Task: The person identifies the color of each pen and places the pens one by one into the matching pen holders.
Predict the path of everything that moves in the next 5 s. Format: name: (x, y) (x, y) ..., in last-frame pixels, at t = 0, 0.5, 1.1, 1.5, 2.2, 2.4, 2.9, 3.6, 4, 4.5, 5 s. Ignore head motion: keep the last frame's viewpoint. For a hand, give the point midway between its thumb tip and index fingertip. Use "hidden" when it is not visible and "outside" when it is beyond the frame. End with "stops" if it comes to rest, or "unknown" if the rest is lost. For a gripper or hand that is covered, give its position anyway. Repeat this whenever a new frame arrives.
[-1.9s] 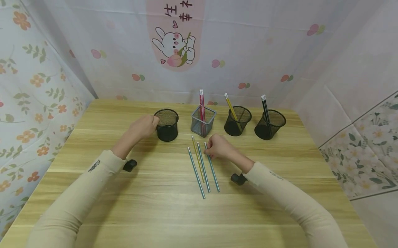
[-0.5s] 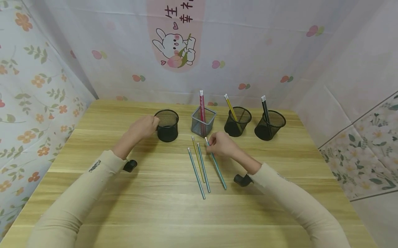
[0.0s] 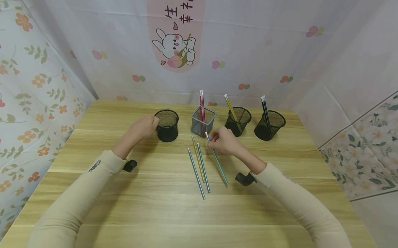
teal pencil: (216, 159) (215, 153) (211, 141) (208, 136) (204, 132) (204, 131) (202, 124) (196, 111) (193, 102) (189, 95) (174, 102)
right hand: (213, 143) (212, 137) (209, 128) (207, 124) (206, 120) (205, 118) (205, 112) (200, 100) (199, 91) (196, 85) (179, 92)

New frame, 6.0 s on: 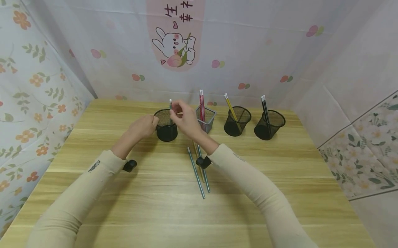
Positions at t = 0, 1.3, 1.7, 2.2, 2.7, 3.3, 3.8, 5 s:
right hand: (172, 109) (194, 123) (200, 129) (206, 140) (204, 147) stops

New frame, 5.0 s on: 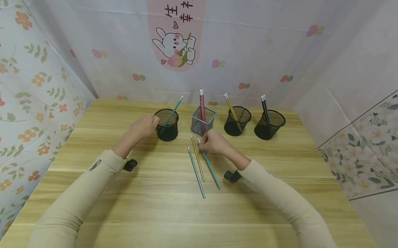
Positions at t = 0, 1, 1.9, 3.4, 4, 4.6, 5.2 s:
teal pencil: (209, 164) (210, 152) (205, 134) (192, 114) (186, 107) (176, 106) (172, 115)
right hand: (204, 148) (207, 133) (206, 118) (201, 103) (195, 97) (186, 93) (180, 105)

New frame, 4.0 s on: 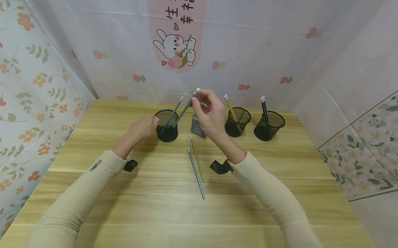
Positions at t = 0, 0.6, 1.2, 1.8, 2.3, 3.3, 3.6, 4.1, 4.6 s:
teal pencil: (186, 108) (177, 106) (172, 116) (171, 120) (173, 118) stops
right hand: (195, 98) (186, 94) (181, 105) (178, 111) (181, 121) (194, 138) (196, 143) (196, 144) (197, 146)

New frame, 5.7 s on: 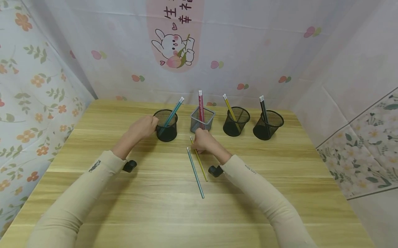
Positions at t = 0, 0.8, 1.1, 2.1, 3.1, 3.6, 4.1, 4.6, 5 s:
yellow pencil: (199, 159) (203, 157) (205, 157) (212, 146) (223, 128) (231, 117) (244, 103) (248, 100) (245, 108)
right hand: (196, 148) (199, 145) (200, 144) (210, 133) (223, 117) (234, 106) (249, 91) (255, 87) (252, 95)

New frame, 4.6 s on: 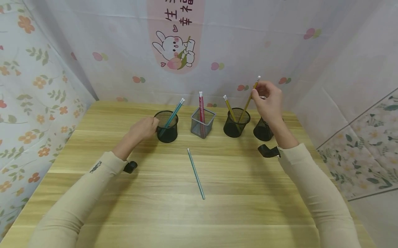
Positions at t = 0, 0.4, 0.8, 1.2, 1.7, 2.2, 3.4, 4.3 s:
yellow pencil: (248, 101) (245, 109) (241, 114) (240, 115) (231, 113) stops
right hand: (255, 88) (252, 96) (247, 104) (243, 108) (242, 110) (240, 111) (227, 120) (211, 141)

